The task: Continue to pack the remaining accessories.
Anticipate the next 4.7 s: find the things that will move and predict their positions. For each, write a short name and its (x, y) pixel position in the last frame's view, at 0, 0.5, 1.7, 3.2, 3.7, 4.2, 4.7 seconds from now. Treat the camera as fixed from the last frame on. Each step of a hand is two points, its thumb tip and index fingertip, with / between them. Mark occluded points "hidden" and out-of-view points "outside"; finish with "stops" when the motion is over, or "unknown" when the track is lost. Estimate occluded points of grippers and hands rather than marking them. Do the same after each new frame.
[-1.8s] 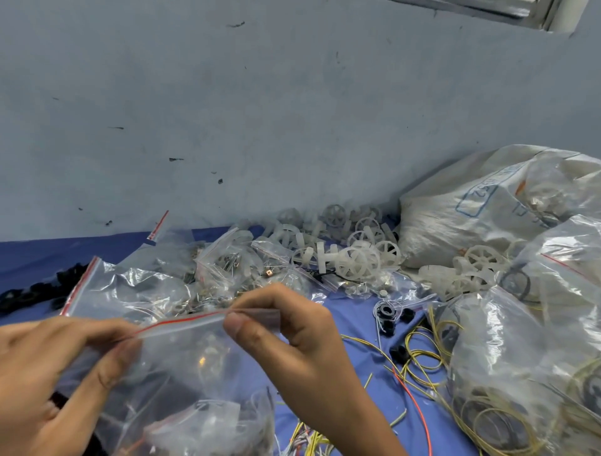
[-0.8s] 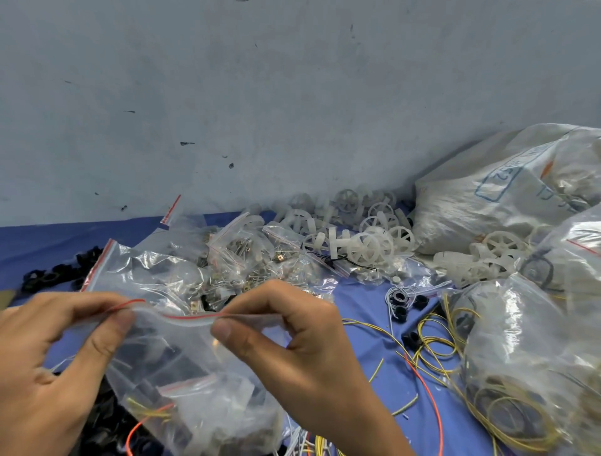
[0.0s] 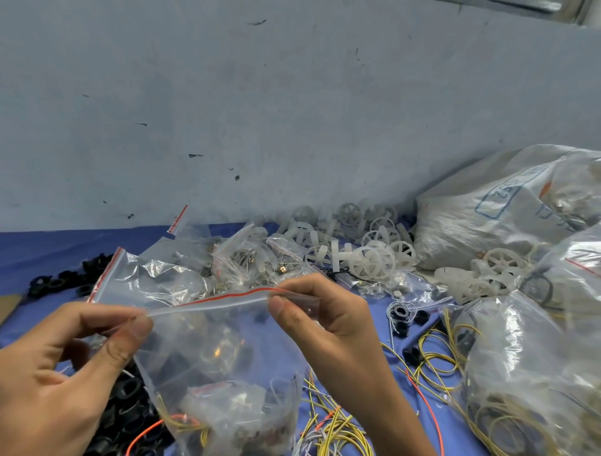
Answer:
large zip bag of accessories: (225, 376) (225, 384) (216, 412) (216, 400) (221, 391) (227, 386) (218, 377)
left hand: (125, 332)/(141, 315) (165, 338)/(163, 291) (219, 348)/(224, 335) (162, 341)/(159, 338) (176, 330)/(153, 339) (159, 329)/(149, 333) (142, 306)/(142, 310)
right hand: (272, 304)/(270, 301) (275, 312)/(269, 310) (232, 338)/(223, 334) (262, 328)/(260, 332) (283, 320)/(284, 322) (314, 301)/(312, 303) (297, 295)/(298, 295)

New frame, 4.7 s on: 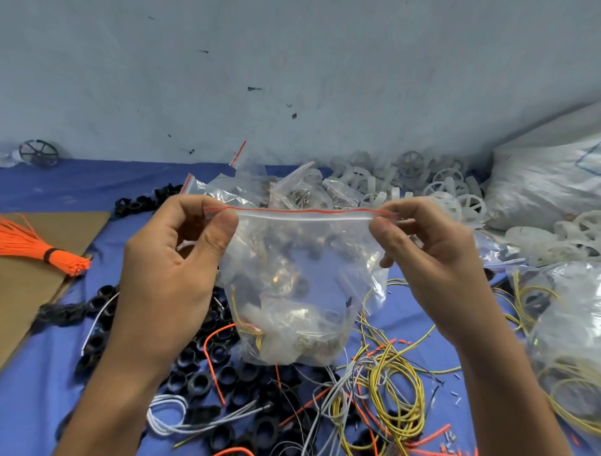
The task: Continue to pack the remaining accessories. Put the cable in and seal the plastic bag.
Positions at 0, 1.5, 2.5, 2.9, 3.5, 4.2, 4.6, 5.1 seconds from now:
large zip bag of accessories: (296, 287) (299, 314) (298, 300) (299, 296) (302, 288) (304, 282) (305, 279) (310, 274)
left hand: (230, 212)/(230, 215) (291, 247)/(293, 249) (286, 242)/(285, 245) (274, 240)/(271, 241) (266, 239)/(251, 245) (257, 230)/(240, 235) (248, 223)/(222, 240) (234, 208)/(229, 221)
right hand: (374, 223)/(376, 222) (306, 253)/(305, 247) (332, 238)/(328, 236) (353, 230)/(351, 230) (371, 221)/(368, 219) (380, 217)/(379, 215) (383, 218)/(381, 215) (404, 202)/(401, 201)

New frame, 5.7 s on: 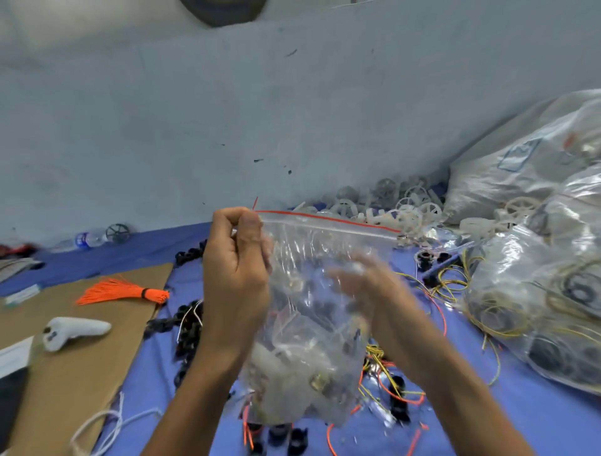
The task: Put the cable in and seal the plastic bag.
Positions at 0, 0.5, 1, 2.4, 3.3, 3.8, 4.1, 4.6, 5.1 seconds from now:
small zip bag with red strip: (247, 239) (247, 239) (247, 239) (247, 239) (247, 239) (250, 237) (251, 235) (293, 279) (297, 291)
left hand: (247, 210)/(260, 230) (232, 233)/(251, 252) (292, 277)/(292, 271) unknown
right hand: (347, 278)/(338, 262) (309, 329)/(315, 345) (299, 315)/(307, 313) unknown

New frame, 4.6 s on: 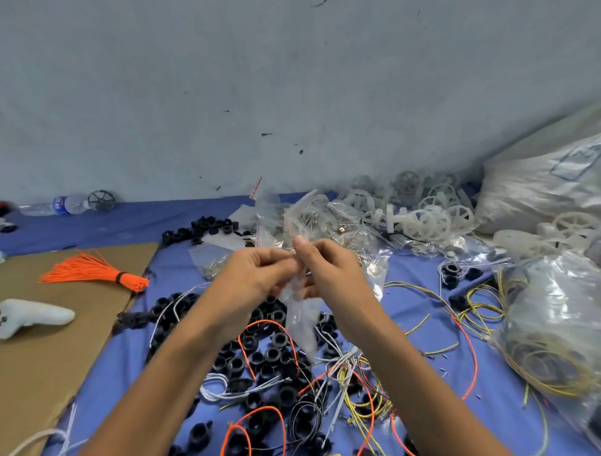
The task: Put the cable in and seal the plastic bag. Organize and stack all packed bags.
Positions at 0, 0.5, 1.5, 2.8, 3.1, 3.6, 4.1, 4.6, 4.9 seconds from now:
small zip bag with red strip: (299, 296) (301, 306) (296, 311) (292, 304) (278, 280) (282, 278) (284, 283) (289, 285) (292, 292)
black plastic ring: hidden hidden hidden hidden hidden hidden (331, 298) (338, 260) (301, 290)
left hand: (302, 262)/(309, 269) (303, 285)/(302, 288) (297, 286)/(306, 281) (296, 287)/(294, 281) (253, 258)/(254, 251) (264, 260)/(279, 261) (270, 265)/(286, 264) (276, 267)/(284, 247) (285, 275)/(298, 255)
right hand: (297, 241)/(294, 261) (310, 274)/(300, 281) (303, 287)/(297, 298) (289, 276)/(300, 292) (315, 274)/(321, 272) (315, 313)/(308, 313) (341, 300)/(321, 294) (343, 261)/(333, 248) (312, 270)/(309, 259)

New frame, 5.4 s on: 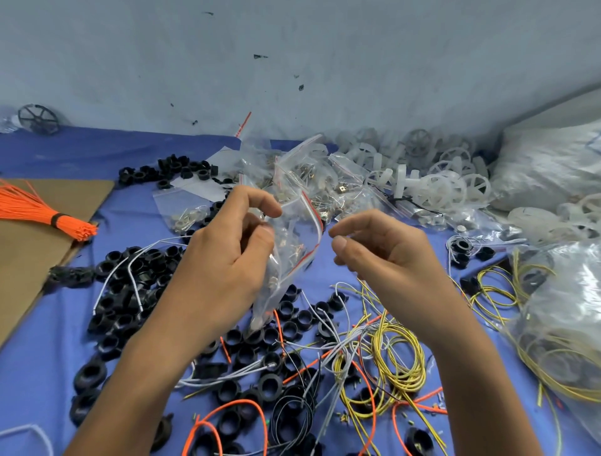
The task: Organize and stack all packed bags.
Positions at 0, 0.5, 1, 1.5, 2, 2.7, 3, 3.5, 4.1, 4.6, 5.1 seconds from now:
small zip bag with red strip: (289, 252) (275, 244) (269, 238) (276, 241) (277, 243) (277, 242) (279, 245) (282, 248) (308, 267) (324, 269) (310, 262)
coiled white cable: (347, 343) (347, 343) (347, 343) (342, 352) (352, 258) (375, 250) (378, 223) (411, 211) (384, 225) (323, 280) (308, 267)
left hand: (268, 226)/(279, 213) (254, 216)/(269, 203) (245, 210)/(260, 197) (254, 216)/(269, 203) (258, 217)/(271, 203) (258, 218)/(271, 203) (259, 217)/(270, 202) (263, 227)/(277, 195) (297, 253)/(312, 239) (313, 264)/(336, 250) (306, 250)/(320, 228)
right hand: (337, 243)/(332, 240) (321, 278)/(323, 284) (359, 295)/(348, 294) (345, 348)/(323, 341) (356, 255)/(351, 256) (381, 244)/(379, 252) (384, 228)/(382, 216) (389, 214)/(379, 207) (379, 223)/(369, 218) (314, 269)/(309, 270) (329, 259)/(319, 262)

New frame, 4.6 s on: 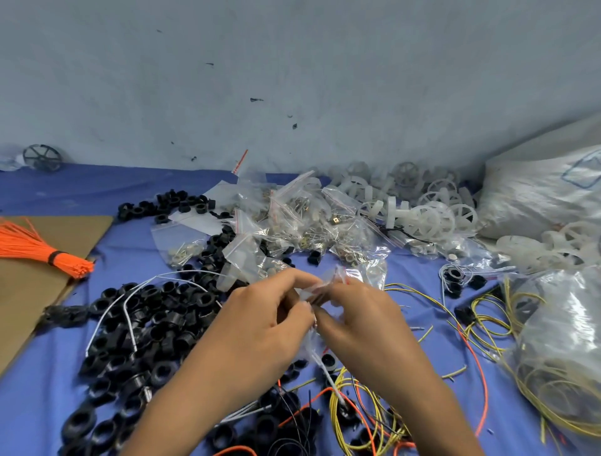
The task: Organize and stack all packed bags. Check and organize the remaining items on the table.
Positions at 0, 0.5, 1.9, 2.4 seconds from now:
small zip bag with red strip: (319, 306) (305, 299) (270, 268) (267, 269)
coiled white cable: (317, 320) (304, 308) hidden hidden
left hand: (308, 301)/(330, 287) (301, 288)/(314, 266) (263, 260)/(264, 220) (257, 259)/(258, 217)
right hand: (309, 305)/(305, 305) (323, 297)/(314, 300) (338, 288)/(344, 298) (319, 378)/(306, 377)

